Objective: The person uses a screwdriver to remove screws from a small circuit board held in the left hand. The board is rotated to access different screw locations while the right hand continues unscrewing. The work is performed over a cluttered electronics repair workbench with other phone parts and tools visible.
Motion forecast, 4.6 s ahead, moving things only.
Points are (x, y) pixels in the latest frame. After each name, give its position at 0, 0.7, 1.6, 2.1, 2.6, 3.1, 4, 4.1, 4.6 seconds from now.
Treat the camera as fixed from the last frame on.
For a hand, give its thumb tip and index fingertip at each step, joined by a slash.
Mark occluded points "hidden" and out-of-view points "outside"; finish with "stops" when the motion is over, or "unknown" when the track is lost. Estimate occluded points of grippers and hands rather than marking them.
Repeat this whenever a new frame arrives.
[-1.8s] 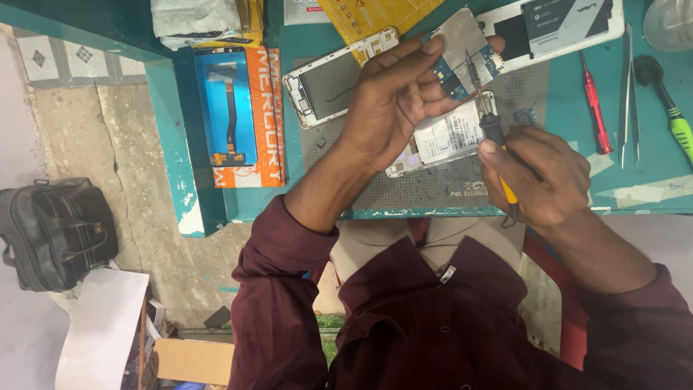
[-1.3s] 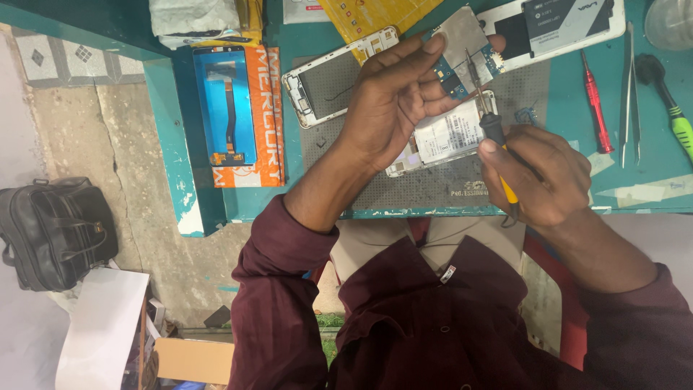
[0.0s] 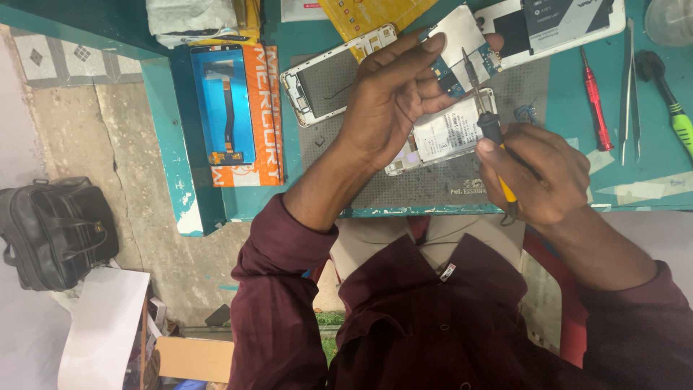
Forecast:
small blue circuit board with metal shields: (460, 52) (461, 49) (460, 45) (461, 44) (460, 42) (456, 41) (452, 42) (452, 42) (452, 37)
left hand: (432, 48)/(460, 42) (428, 36)/(470, 35) (423, 28)/(462, 35) (419, 26)/(463, 23) (422, 26)/(455, 30) (432, 22)/(444, 41) (434, 9)/(443, 46) (427, 23)/(446, 28) (426, 18)/(443, 31)

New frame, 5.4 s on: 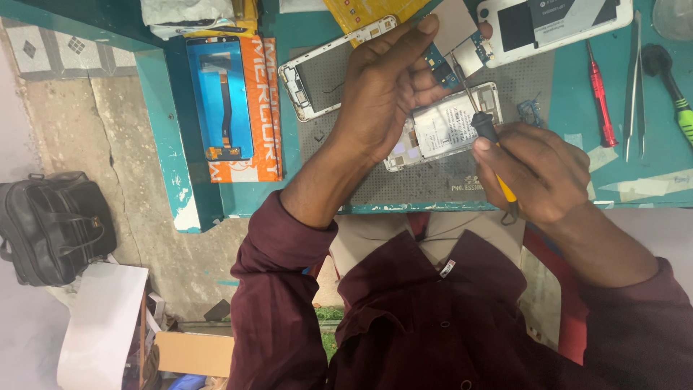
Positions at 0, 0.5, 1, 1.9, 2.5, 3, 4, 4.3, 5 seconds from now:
yellow and black handled screwdriver-like tool: (484, 126) (484, 123) (493, 121) (495, 117) (496, 116) (497, 116) (496, 117) (494, 116) (488, 119)
right hand: (485, 150)/(480, 141) (486, 147)/(480, 138) (492, 146)/(487, 136) (492, 140)/(491, 135) (490, 139)/(491, 133) (489, 136)/(491, 132) (489, 139)/(486, 127) (491, 138)/(489, 132) (489, 144)/(480, 135)

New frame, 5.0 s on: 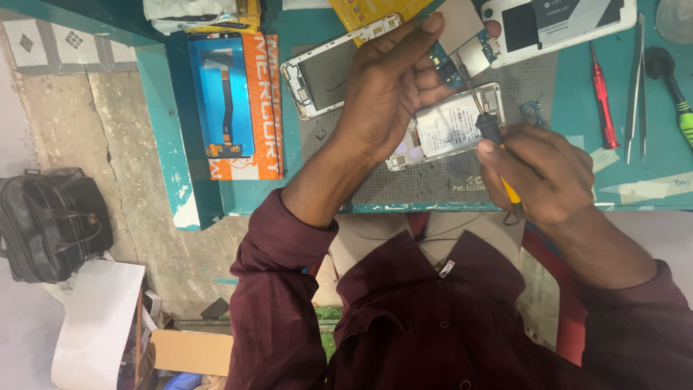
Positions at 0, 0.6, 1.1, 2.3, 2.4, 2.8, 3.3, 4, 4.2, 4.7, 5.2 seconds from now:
left hand: (432, 26)/(450, 37) (434, 22)/(448, 43) (430, 25)/(447, 46) (430, 23)/(450, 39) (430, 23)/(448, 39) (429, 25)/(445, 44) (432, 20)/(447, 44) (435, 17)/(457, 38) (437, 13)/(456, 46) (429, 22)/(457, 34) (429, 22)/(464, 25)

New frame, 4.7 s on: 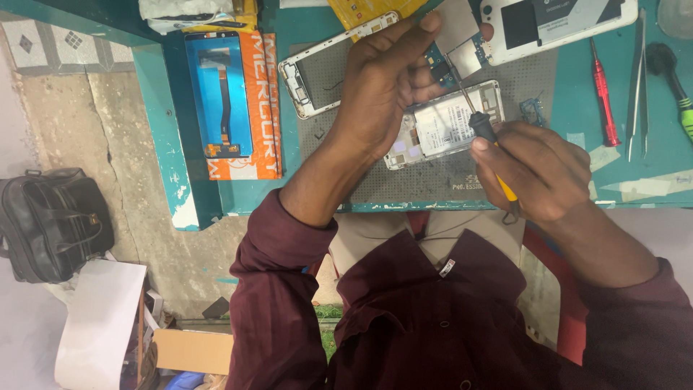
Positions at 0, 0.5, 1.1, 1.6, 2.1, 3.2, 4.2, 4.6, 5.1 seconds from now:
small blue circuit board with metal shields: (454, 40) (454, 41) (458, 40) (458, 38) (460, 40) (507, 96) (469, 27) (465, 37) (460, 38)
yellow and black handled screwdriver-like tool: (482, 127) (482, 126) (496, 117) (495, 116) (495, 116) (611, 99) (502, 117) (487, 119) (483, 115)
left hand: (426, 25)/(455, 37) (426, 26)/(462, 28) (432, 19)/(456, 37) (430, 26)/(456, 30) (434, 20)/(466, 27) (487, 103)/(484, 100) (432, 31)/(470, 1) (402, 10)/outside (406, 17)/outside
right hand: (484, 148)/(481, 145) (488, 150)/(485, 146) (490, 139)/(492, 132) (490, 136)/(491, 132) (490, 137)/(493, 133) (541, 113)/(569, 127) (481, 140)/(481, 132) (468, 149)/(470, 130) (465, 148)/(477, 115)

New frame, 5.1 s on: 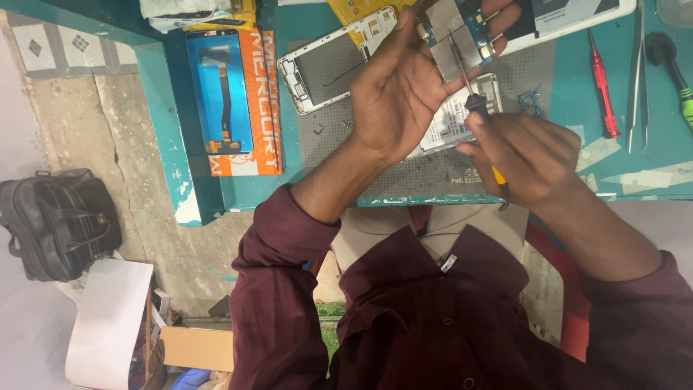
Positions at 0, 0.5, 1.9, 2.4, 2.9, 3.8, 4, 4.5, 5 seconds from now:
left hand: (401, 16)/outside (398, 31)/outside (396, 36)/(439, 3) (394, 31)/outside (396, 29)/(446, 1) (396, 27)/outside stops

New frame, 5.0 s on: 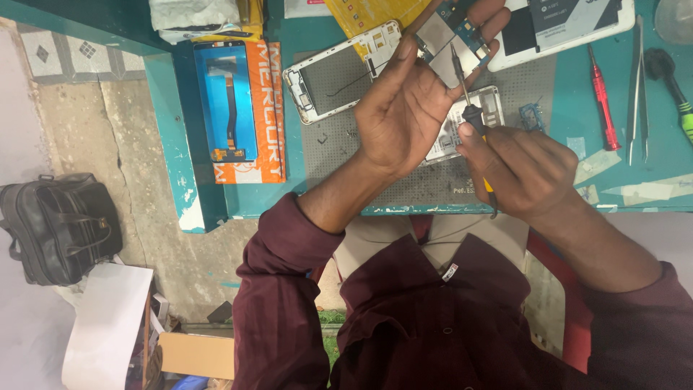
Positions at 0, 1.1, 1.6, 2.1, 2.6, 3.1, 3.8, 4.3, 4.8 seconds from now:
left hand: (401, 42)/outside (401, 43)/(457, 8) (403, 44)/(452, 23) (402, 47)/(453, 21) (402, 46)/(449, 20) (403, 46)/(452, 18) (402, 47)/(451, 20) (404, 48)/(450, 24) (403, 46)/(454, 12)

